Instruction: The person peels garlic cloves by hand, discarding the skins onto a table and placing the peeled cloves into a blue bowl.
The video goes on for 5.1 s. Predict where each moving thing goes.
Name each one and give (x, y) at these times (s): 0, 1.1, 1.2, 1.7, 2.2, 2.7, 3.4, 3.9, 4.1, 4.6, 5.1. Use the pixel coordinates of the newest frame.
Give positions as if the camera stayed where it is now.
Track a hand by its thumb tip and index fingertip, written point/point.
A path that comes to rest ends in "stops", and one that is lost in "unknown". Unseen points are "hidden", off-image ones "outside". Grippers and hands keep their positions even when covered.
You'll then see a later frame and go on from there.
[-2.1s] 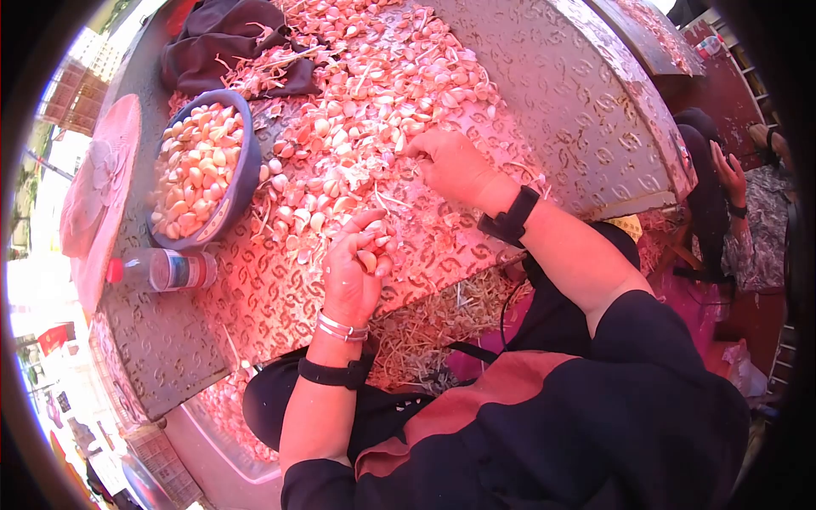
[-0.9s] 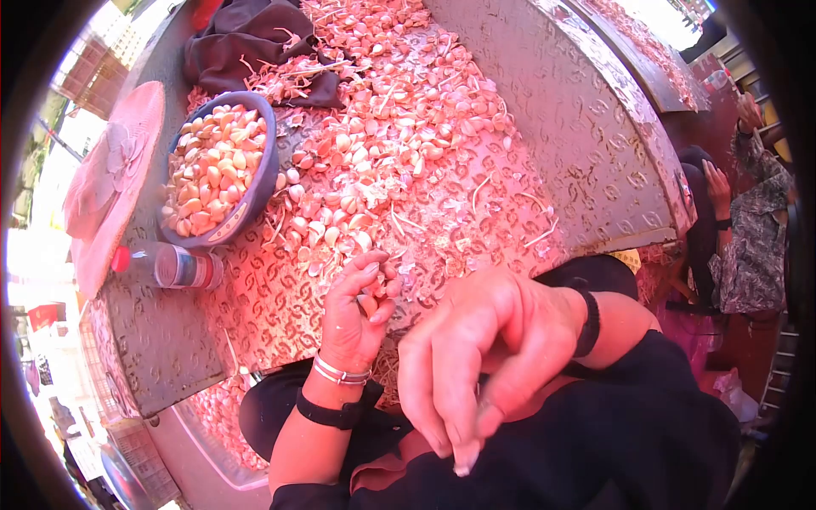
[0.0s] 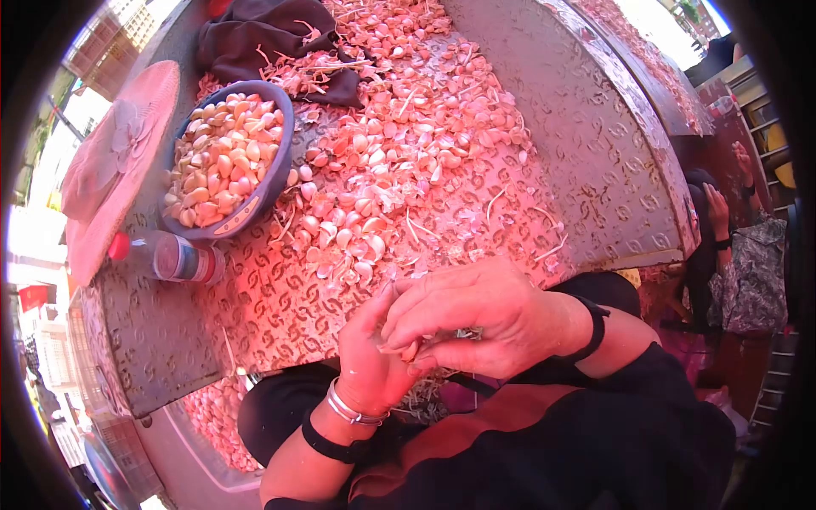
handful of garlic cloves: hidden (308, 260) (252, 196) (197, 216) hidden hidden hidden hidden hidden hidden hidden
garlic clove: hidden hidden hidden hidden (421, 235) (399, 362) (410, 267) hidden hidden hidden hidden
garlic clove: hidden hidden hidden hidden hidden hidden hidden hidden (397, 219) (415, 247) (421, 288)
left hand: (382, 284)/(420, 279) (295, 209)/(303, 201) (237, 166)/(238, 164) (191, 180)/(192, 172) (220, 426)/(219, 421) (300, 355)/(343, 363) (400, 279)/(403, 264) (394, 277)/(404, 272) (377, 272)/(386, 279) (402, 270)/(401, 249) (424, 292)/(425, 280)
right hand: (426, 352)/(412, 340) (475, 222)/(471, 219) (479, 221)/(475, 217) (459, 218)/(457, 209) (440, 241)/(429, 233) (419, 370)/(406, 358) (433, 257)/(424, 247) (427, 261)/(411, 249) (432, 238)/(415, 233) (423, 241)/(416, 242) (427, 271)/(412, 275)

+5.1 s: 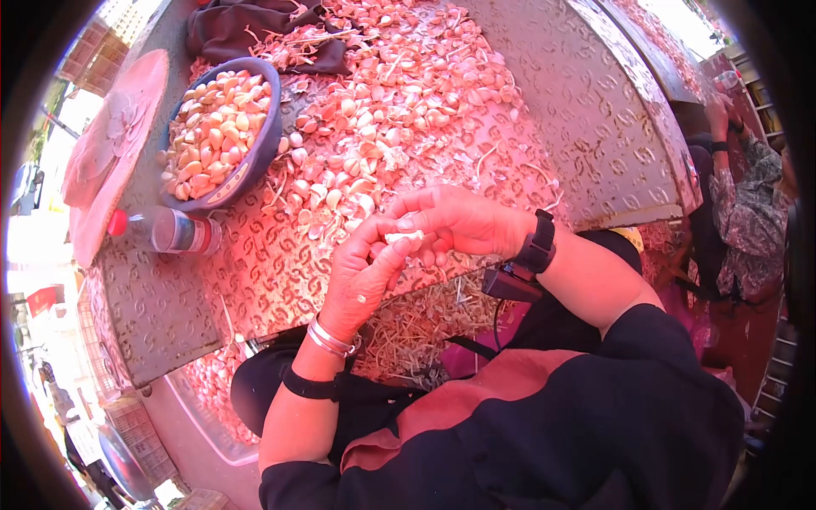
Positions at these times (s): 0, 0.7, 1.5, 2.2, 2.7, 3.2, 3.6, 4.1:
garlic clove: (403, 238) (346, 243) (277, 250) hidden hidden hidden hidden hidden
garlic clove: hidden hidden hidden (360, 179) (386, 233) (370, 226) (313, 258) hidden
handful of garlic cloves: hidden hidden hidden hidden hidden hidden (308, 257) (331, 255)
left hand: (405, 242)/(408, 231) outside (262, 225)/(274, 232) (289, 214)/(292, 206) (404, 239)/(399, 232) (377, 225)/(374, 223) (288, 216)/(299, 225) (324, 219)/(328, 210)
right hand: (407, 221)/(394, 226) (451, 198)/(433, 183) (394, 202)/(387, 193) (371, 201)/(368, 194) (401, 228)/(384, 222) (397, 210)/(385, 210) (395, 191)/(384, 180) (385, 186)/(376, 181)

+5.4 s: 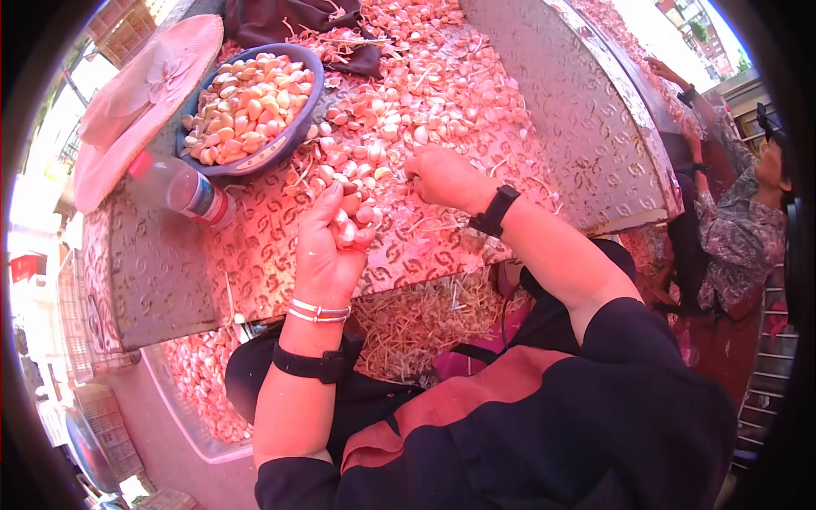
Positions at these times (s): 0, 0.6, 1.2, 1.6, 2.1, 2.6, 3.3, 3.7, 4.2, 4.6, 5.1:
handful of garlic cloves: (348, 227) (383, 241) (458, 358) (447, 351) (434, 342) (392, 251) (370, 252) (367, 259) (198, 376) hidden hidden
garlic clove: hidden hidden hidden hidden hidden (470, 166) (376, 199) (387, 199) (378, 230) (326, 346) (343, 352)
left hand: (336, 185)/(350, 179) (388, 206)/(391, 202) (480, 387)/(495, 374) outside (442, 363)/(465, 352) (383, 219)/(403, 214) (347, 218)/(378, 218) (353, 224)/(376, 226) (180, 346)/(194, 341) (200, 374)/(197, 375) (327, 261)/(323, 256)
right hand: (423, 185)/(415, 175) (422, 194)/(425, 187) (468, 167)/(467, 162) (450, 205)/(446, 197) (472, 181)/(472, 176) (475, 166)/(458, 160) (372, 205)/(359, 203) (387, 199)/(383, 197) (384, 226)/(379, 228) (329, 344)/(319, 347) outside

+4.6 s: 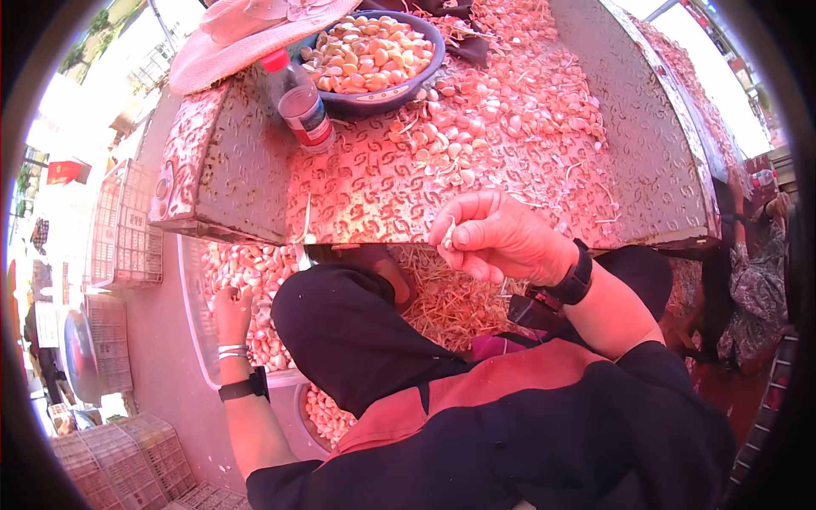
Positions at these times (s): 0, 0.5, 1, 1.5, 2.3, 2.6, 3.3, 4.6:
garlic clove: (449, 236) (473, 236) (500, 236) hidden hidden hidden hidden hidden
garlic clove: hidden hidden hidden (471, 158) (496, 182) (490, 188) (449, 188) hidden
left hand: (244, 290)/(238, 291) (448, 180)/(443, 178) (470, 182)/(493, 200) (416, 145)/(430, 148) (499, 191)/(502, 198) (493, 180)/(497, 195) (446, 170)/(456, 168) (475, 180)/(481, 183)
right hand: (455, 232)/(440, 237) outside (515, 261)/(506, 244) (470, 170)/(475, 168) (504, 207)/(480, 171) (494, 206)/(472, 161) (499, 164)/(498, 160) (483, 179)/(479, 179)

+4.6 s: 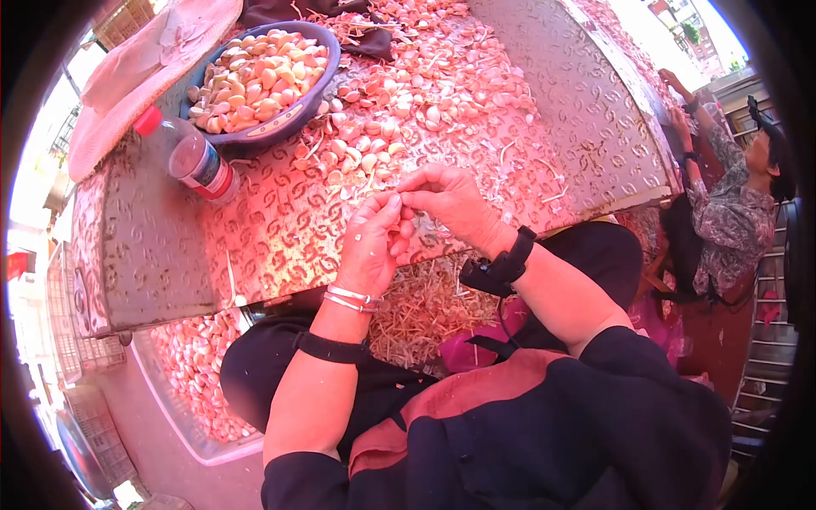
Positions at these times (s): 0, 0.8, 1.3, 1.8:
garlic clove: hidden (411, 148) (424, 148) (398, 160)
left hand: (396, 198)/(403, 198) outside outside (371, 209)/(374, 198)
right hand: (405, 193)/(401, 195) (420, 155)/(413, 146) (428, 145)/(422, 142) (408, 160)/(396, 147)

